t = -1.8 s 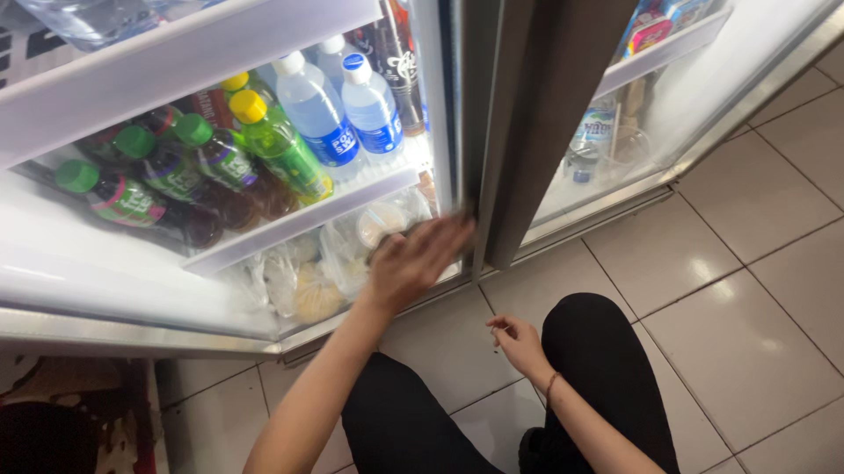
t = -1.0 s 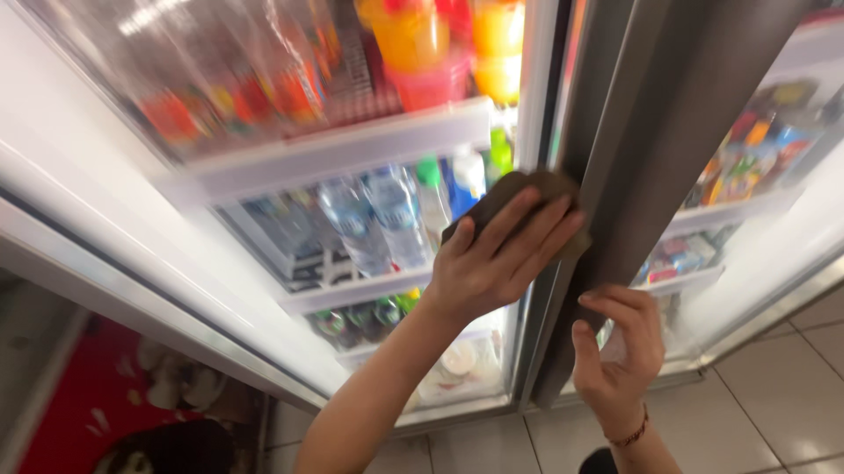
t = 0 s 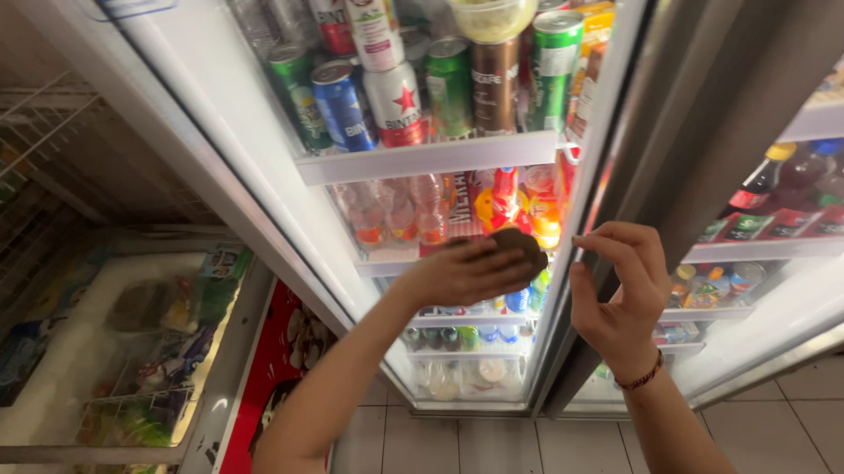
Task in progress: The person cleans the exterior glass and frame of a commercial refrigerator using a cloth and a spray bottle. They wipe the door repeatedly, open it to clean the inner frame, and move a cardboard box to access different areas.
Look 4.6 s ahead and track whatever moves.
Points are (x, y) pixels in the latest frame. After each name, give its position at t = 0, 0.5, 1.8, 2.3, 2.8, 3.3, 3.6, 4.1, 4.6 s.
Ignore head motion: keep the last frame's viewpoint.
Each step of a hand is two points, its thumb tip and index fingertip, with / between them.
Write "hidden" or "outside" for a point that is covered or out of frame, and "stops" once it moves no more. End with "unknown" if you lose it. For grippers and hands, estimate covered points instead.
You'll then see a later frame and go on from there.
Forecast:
plain olive-brown cloth: (505, 253) (342, 240) (632, 463) outside outside outside outside stops
left hand: (502, 283)/(532, 278) (392, 290)/(416, 272) outside/(614, 449) outside outside outside outside outside outside
right hand: (582, 260)/(582, 242) (422, 248)/(424, 231) outside outside outside outside outside outside unknown

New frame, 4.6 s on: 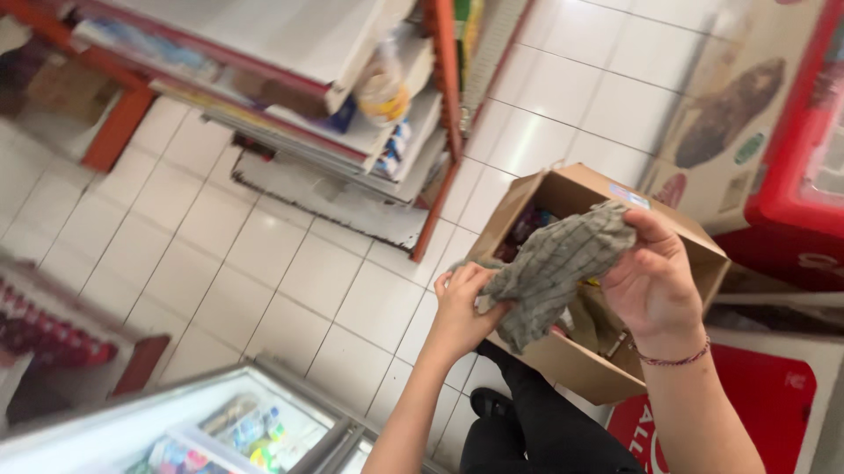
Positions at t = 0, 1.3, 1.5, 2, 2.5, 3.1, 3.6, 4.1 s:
grey-green checked cloth: (554, 267) outside hidden hidden hidden hidden hidden hidden
left hand: (508, 308)/(496, 275) outside unknown
right hand: (639, 254)/(630, 217) outside outside outside outside unknown

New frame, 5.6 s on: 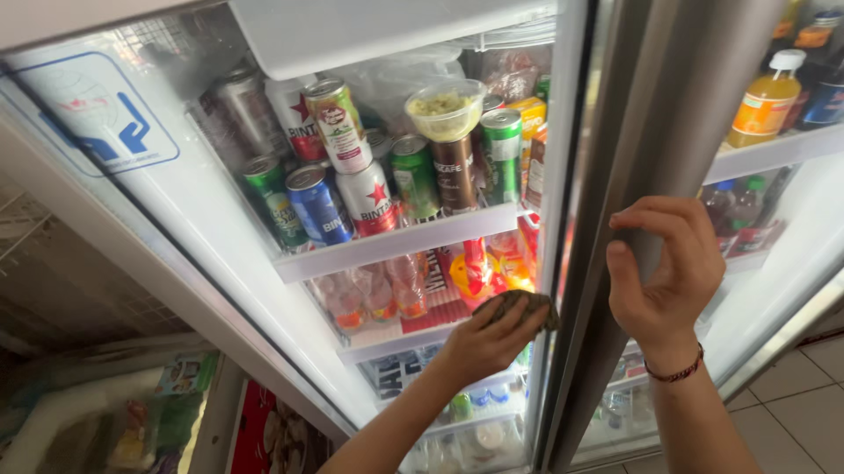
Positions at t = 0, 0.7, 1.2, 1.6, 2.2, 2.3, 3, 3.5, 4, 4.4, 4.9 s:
grey-green checked cloth: (517, 312) (525, 315) (511, 327) (430, 232) (356, 279) (335, 271) (302, 365) (352, 359) (377, 410) (343, 354) (369, 396)
left hand: (536, 332)/(550, 316) (539, 333)/(558, 316) (520, 342)/(536, 321) (444, 279)/(446, 260) (368, 308)/(362, 298) (348, 310)/(350, 296) (319, 380)/(314, 371) (361, 383)/(366, 376) (385, 422)/(392, 408) (361, 369)/(367, 359) (396, 404)/(383, 395)
right hand: (617, 236)/(623, 225) (650, 259)/(657, 243) (586, 281)/(585, 271) (522, 303)/(519, 289) (461, 320)/(456, 309) (452, 321)/(447, 310) (399, 346)/(396, 337) (429, 378)/(425, 367) (438, 392)/(431, 380) (434, 402)/(429, 393) (403, 413)/(398, 408)

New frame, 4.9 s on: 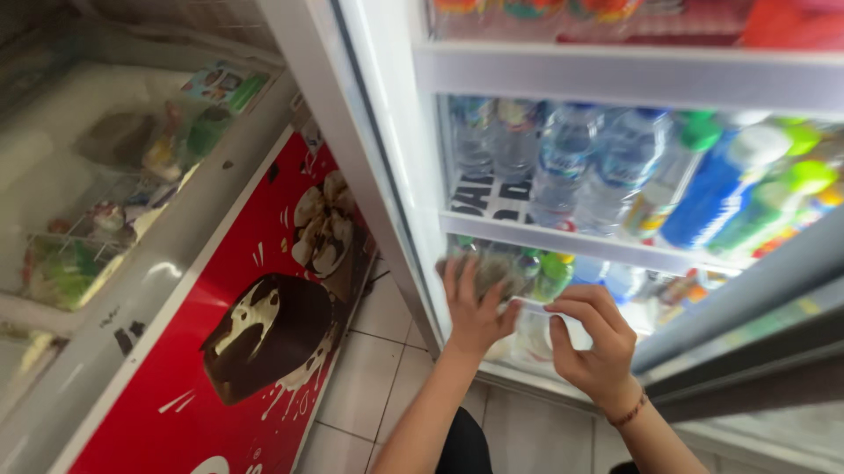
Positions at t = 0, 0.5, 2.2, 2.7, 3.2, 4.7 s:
grey-green checked cloth: (480, 275) (382, 252) hidden (637, 247) (586, 327) (432, 262)
left hand: (517, 298)/(502, 279) (405, 252)/(382, 237) unknown
right hand: (555, 314)/(554, 304) (466, 318)/(461, 304) (651, 359)/(659, 351) (622, 356)/(629, 349) (618, 360)/(621, 352) (502, 342)/(502, 334)

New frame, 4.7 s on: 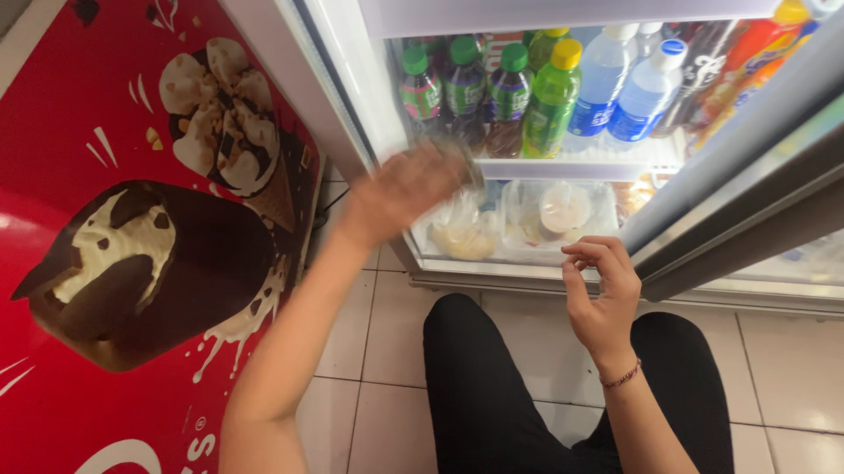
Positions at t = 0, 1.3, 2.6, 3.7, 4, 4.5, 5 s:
grey-green checked cloth: (442, 166) (444, 250) (583, 237) (546, 272) (627, 216) (593, 196) (525, 258)
left hand: (427, 187)/(450, 169) (454, 265)/(467, 254) (585, 253)/(608, 237) (563, 291)/(574, 279) (629, 244)/(660, 230) (582, 233)/(614, 223) (538, 276)/(561, 262)
right hand: (567, 262)/(566, 250) (552, 300)/(548, 288) (606, 338)/(603, 325) (600, 346)/(596, 334) (591, 342)/(586, 329) (584, 336)/(579, 324) (594, 320)/(591, 309)

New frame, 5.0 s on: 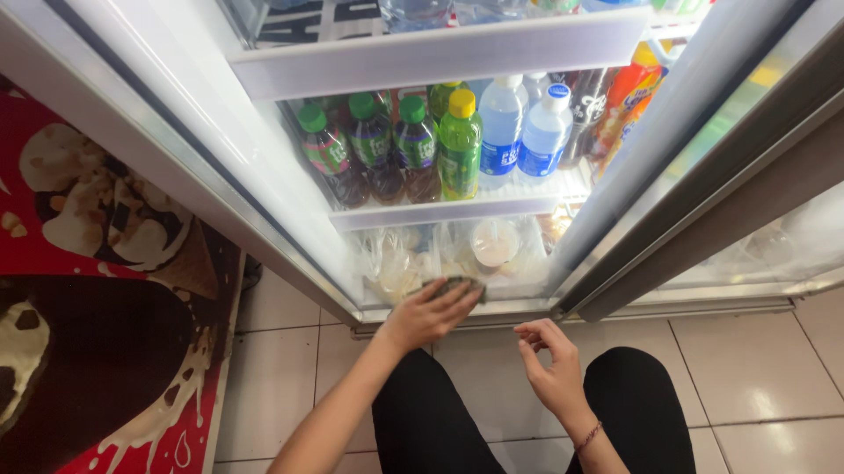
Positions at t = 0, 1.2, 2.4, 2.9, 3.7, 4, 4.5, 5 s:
grey-green checked cloth: (451, 291) (513, 272) (316, 232) (246, 167) (356, 330) (551, 330) hidden hidden
left hand: (466, 307)/(484, 290) (528, 283)/(559, 266) (335, 248)/(339, 230) (277, 200)/(231, 170) (344, 325)/(346, 316) (541, 336)/(528, 293) unknown
right hand: (523, 342)/(518, 331) (578, 289)/(573, 278) (425, 327)/(417, 317) (425, 322)/(419, 314) (470, 310)/(464, 300) (607, 258)/(595, 228) unknown

